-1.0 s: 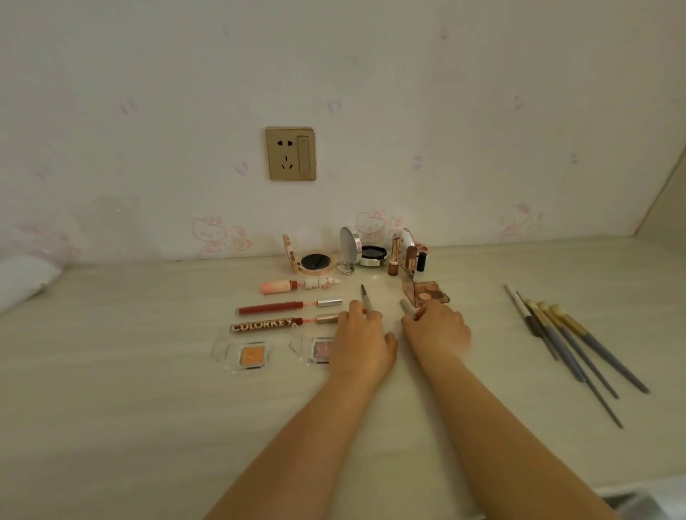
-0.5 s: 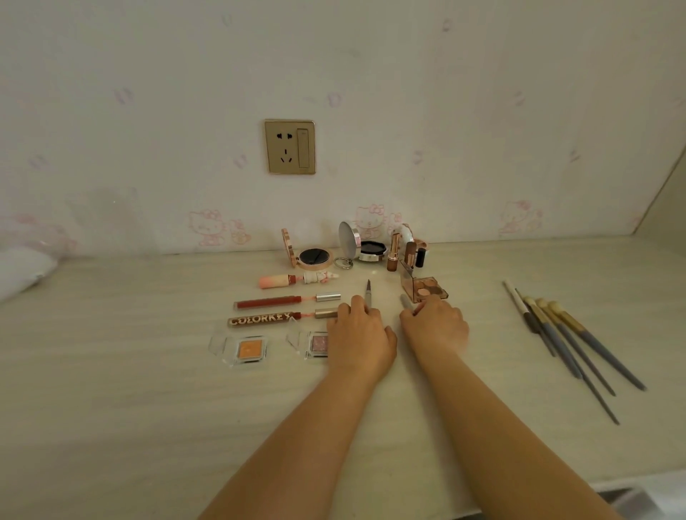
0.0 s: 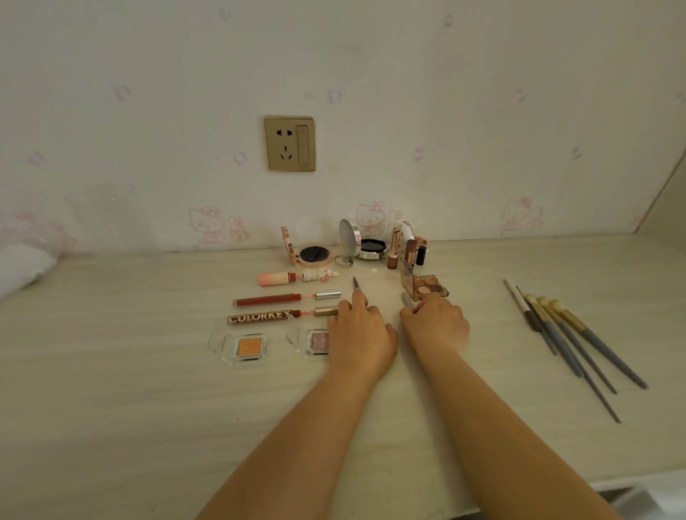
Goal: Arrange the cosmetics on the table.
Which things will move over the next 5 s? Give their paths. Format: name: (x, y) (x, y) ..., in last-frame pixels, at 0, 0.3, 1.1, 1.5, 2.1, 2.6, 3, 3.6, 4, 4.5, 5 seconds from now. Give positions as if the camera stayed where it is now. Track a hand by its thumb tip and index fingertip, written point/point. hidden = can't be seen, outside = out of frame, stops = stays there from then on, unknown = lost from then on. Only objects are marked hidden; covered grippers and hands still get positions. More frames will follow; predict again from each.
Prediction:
gray eyeliner pen: (359, 292) (359, 292) (361, 306) stops
white eyeliner pen: (519, 299) (519, 299) (519, 299) (510, 299) (403, 348) (386, 354) (372, 358) (381, 312) (385, 317) (393, 326) (383, 308)
dark gray pen cap: (533, 321) (533, 321) (529, 319) (527, 318) (422, 345) (396, 346) (453, 327) (417, 319) (416, 327) (417, 324) (412, 317)
left hand: (389, 318)/(370, 310) (388, 319)/(370, 309) (460, 332)/(456, 323) (470, 334)/(468, 327) (397, 360)/(390, 349) (382, 347)/(376, 368) (369, 347)/(368, 392) (399, 336)/(399, 316) (411, 338)/(398, 332) (411, 359)/(400, 331) (405, 329)/(394, 317)
right hand: (409, 296)/(426, 308) (409, 296)/(425, 308) (534, 316)/(549, 313) (539, 317)/(553, 319) (429, 334)/(423, 342) (401, 327)/(387, 348) (462, 314)/(448, 325) (419, 318)/(425, 320) (419, 323)/(428, 326) (423, 328)/(427, 332) (416, 319)/(425, 320)

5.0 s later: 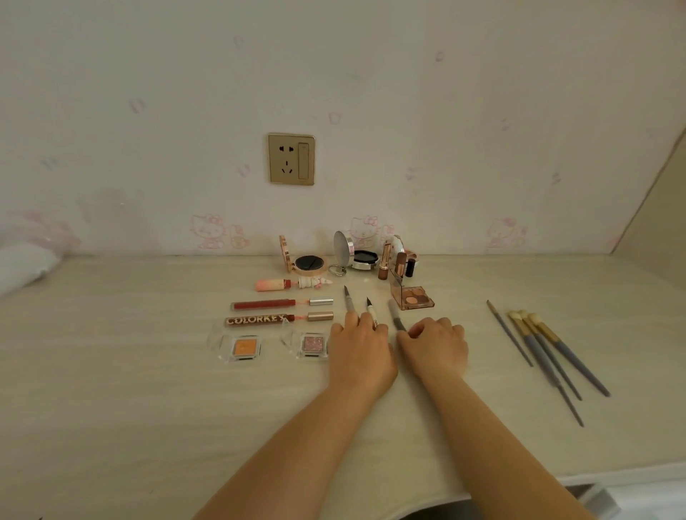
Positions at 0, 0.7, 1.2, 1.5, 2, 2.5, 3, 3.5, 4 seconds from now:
thin small-tipped makeup brush: (509, 333) (509, 333) (513, 324) (478, 339) (417, 361) (418, 356) (415, 346) (414, 341) (414, 339)
thick gray-handled makeup brush: (535, 347) (532, 343) (529, 341) (495, 340) (449, 352) (452, 356) (444, 352) stops
slim gray-handled makeup brush: (550, 354) (550, 354) (533, 337) (527, 330) (473, 346) (468, 349) (466, 347) (469, 366) (469, 366)
large gray-handled makeup brush: (568, 354) (568, 354) (547, 327) (527, 332) (483, 349) (479, 352) (477, 351) (478, 349) (482, 344)
left hand: (392, 336)/(382, 324) (446, 360)/(447, 332) (535, 364)/(525, 334) (505, 385)/(493, 349) (446, 413)/(438, 368) (459, 411)/(446, 358) (465, 390)/(467, 356) (467, 389)/(457, 351) (476, 390)/(456, 345)
right hand: (402, 327)/(411, 328) (501, 339)/(499, 326) (535, 360)/(532, 329) (513, 364)/(509, 337) (458, 375)/(464, 344) (476, 357)/(480, 350) (470, 356)/(486, 363) (482, 340)/(492, 346) (488, 341)/(497, 357)

